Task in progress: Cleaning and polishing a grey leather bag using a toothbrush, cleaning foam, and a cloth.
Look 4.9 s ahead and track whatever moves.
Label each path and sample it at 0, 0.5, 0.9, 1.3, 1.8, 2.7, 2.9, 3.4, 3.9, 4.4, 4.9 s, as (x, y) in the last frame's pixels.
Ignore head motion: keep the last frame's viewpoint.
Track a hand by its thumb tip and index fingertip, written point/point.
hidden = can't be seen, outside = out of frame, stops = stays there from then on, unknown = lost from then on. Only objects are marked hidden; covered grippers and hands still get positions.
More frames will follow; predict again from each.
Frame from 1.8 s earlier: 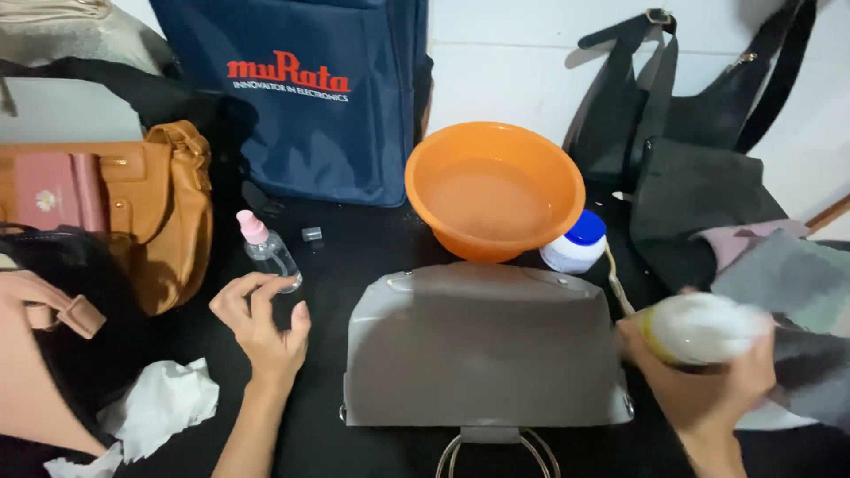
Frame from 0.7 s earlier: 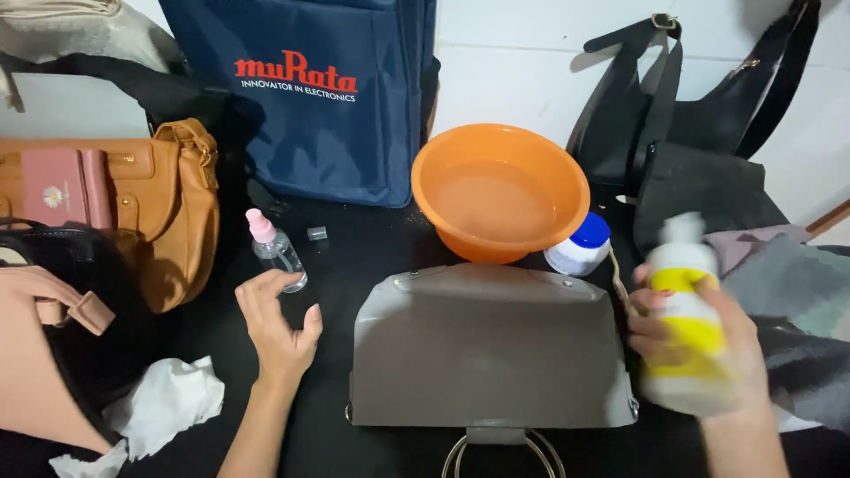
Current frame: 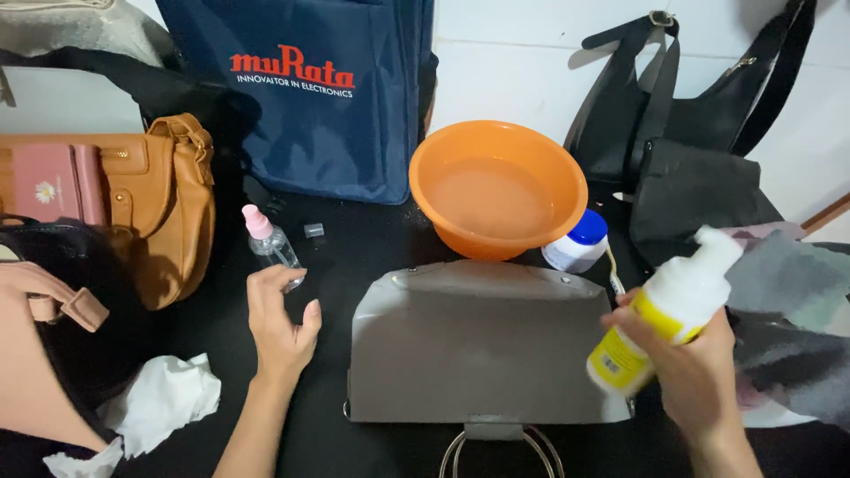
white foam pump bottle with yellow label: (661, 316) (655, 350) (646, 330) (634, 342) (641, 373) (654, 229) (645, 188) (553, 237) (577, 355) (571, 380) (570, 379)
left hand: (312, 301)/(302, 273) (310, 299)/(302, 275) (309, 295)/(300, 274) (306, 290)/(303, 275) stops
right hand: (616, 313)/(634, 297) (675, 310)/(639, 300) (634, 327)/(641, 306) (591, 347)/(637, 309) (674, 322)/(630, 312) (645, 196)/(638, 202) (624, 157)/(626, 164) (526, 217)/(537, 202) (539, 337)/(569, 268) (513, 372)/(524, 302) (522, 360)/(515, 304)

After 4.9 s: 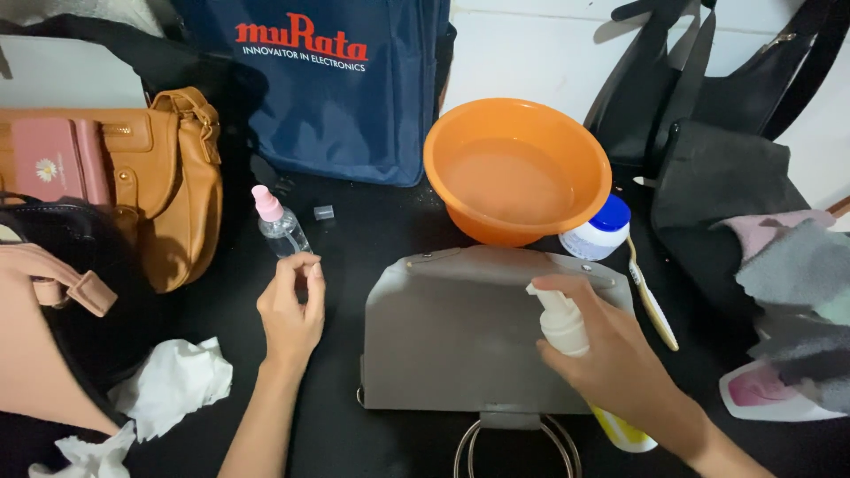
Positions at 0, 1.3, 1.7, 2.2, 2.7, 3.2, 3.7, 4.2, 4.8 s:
white foam pump bottle with yellow label: (594, 368) (674, 394) (667, 388) (668, 387) (622, 385) (506, 354) (517, 374) (530, 375) (711, 222)
right hand: (542, 347)/(536, 290) (631, 368)/(623, 306) (624, 361)/(613, 295) (621, 360)/(618, 299) (566, 367)/(553, 287) (457, 340)/(430, 292) (469, 377)/(432, 294) (486, 360)/(466, 298) (689, 206)/(769, 162)

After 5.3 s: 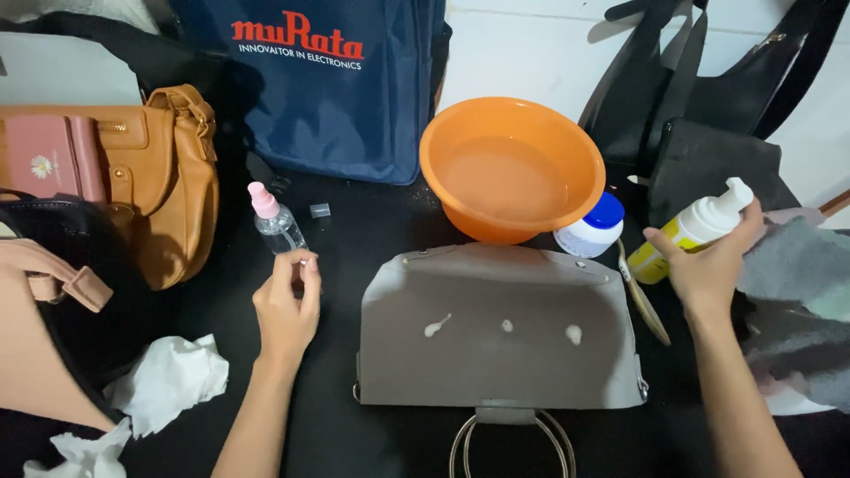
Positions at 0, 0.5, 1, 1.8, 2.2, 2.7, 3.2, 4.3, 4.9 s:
white foam pump bottle with yellow label: (689, 232) (611, 382) (590, 417) (736, 241) (679, 220) stops
white and beige toothbrush: (636, 288) (636, 288) (636, 288) (636, 288) (636, 288) (636, 288) (627, 294) (651, 402) (648, 376)
left hand: (309, 264)/(314, 261) (308, 264)/(314, 263) (310, 263)/(315, 262) (311, 263)/(315, 261) (312, 262)/(316, 261) (313, 263)/(316, 261) (312, 263)/(316, 262) (375, 268)/(397, 268) (374, 271)/(395, 267)
right hand: (652, 232)/(741, 194) (576, 373)/(551, 289) (530, 408)/(513, 346) (707, 214)/(819, 140) (663, 200)/(758, 165) (640, 286)/(638, 307) (633, 322)/(632, 318) (639, 428)/(637, 424) (658, 426)/(657, 426)

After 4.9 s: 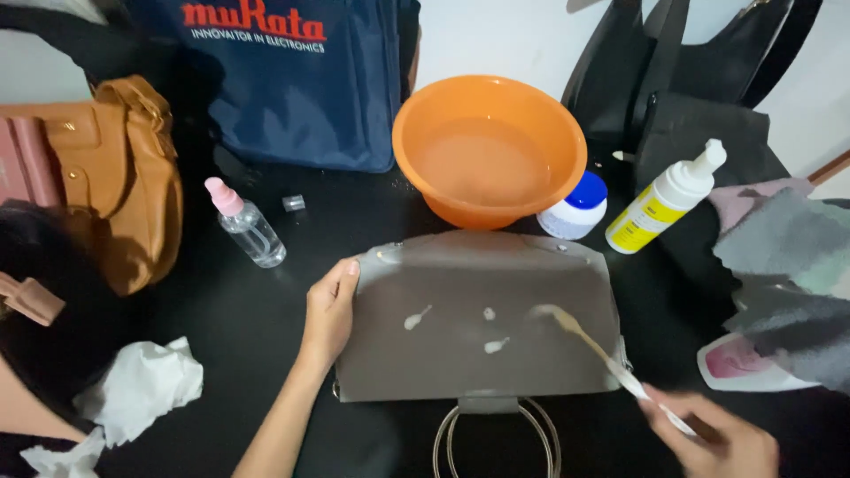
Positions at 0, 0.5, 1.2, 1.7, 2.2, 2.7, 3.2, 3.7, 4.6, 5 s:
white and beige toothbrush: (624, 374) (599, 379) (612, 366) (544, 382) (549, 375) (570, 365) (549, 337) (530, 334) (452, 347) (467, 329)
right hand: (647, 408)/(646, 408) (624, 415)/(620, 403) (638, 404)/(646, 361) (578, 419)/(569, 388) (585, 408)/(578, 390) (609, 396)/(602, 387) (586, 361)/(589, 357) (563, 359)/(562, 348) (491, 365)/(486, 358) (507, 347)/(507, 340)

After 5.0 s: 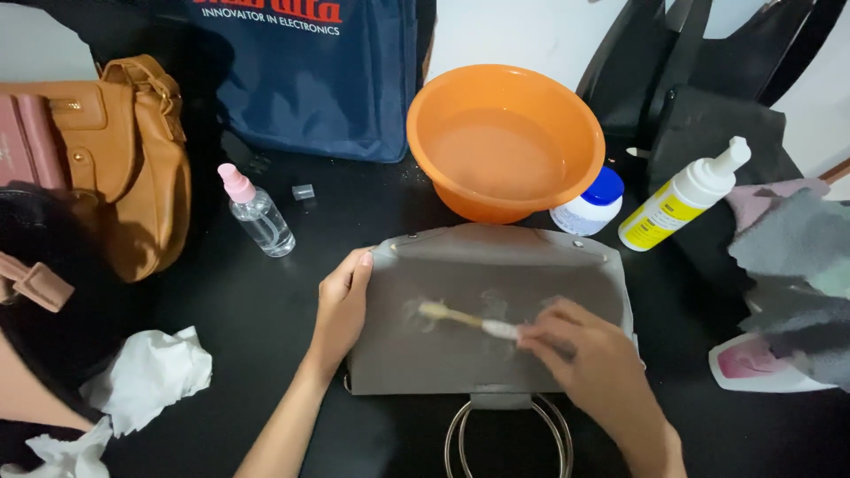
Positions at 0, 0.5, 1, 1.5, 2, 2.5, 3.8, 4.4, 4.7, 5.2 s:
white and beige toothbrush: (494, 327) (486, 345) (533, 326) (510, 353) (519, 318) (455, 331) (588, 351) (597, 332) (585, 326) (583, 347)
right hand: (522, 344)/(522, 337) (517, 363)/(510, 355) (561, 346)/(556, 334) (541, 370)/(533, 362) (549, 339)/(541, 327) (487, 349)/(479, 340) (619, 374)/(613, 365) (628, 363)/(624, 351) (600, 349)/(598, 337) (613, 370)/(601, 358)

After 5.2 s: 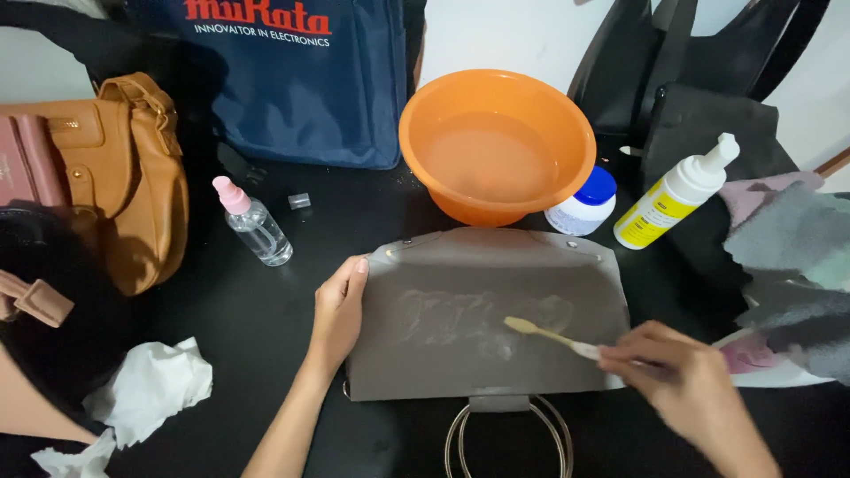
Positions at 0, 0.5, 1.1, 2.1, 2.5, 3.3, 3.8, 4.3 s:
white and beige toothbrush: (579, 347) (604, 321) (645, 351) (667, 341) (618, 342) (566, 333) (517, 339) (485, 325)
right hand: (609, 368)/(597, 357) (624, 344)/(623, 335) (672, 381)/(669, 368) (692, 368)/(689, 359) (649, 368)/(642, 364) (595, 351)/(582, 339) (545, 353)/(534, 352) (506, 337)/(510, 335)

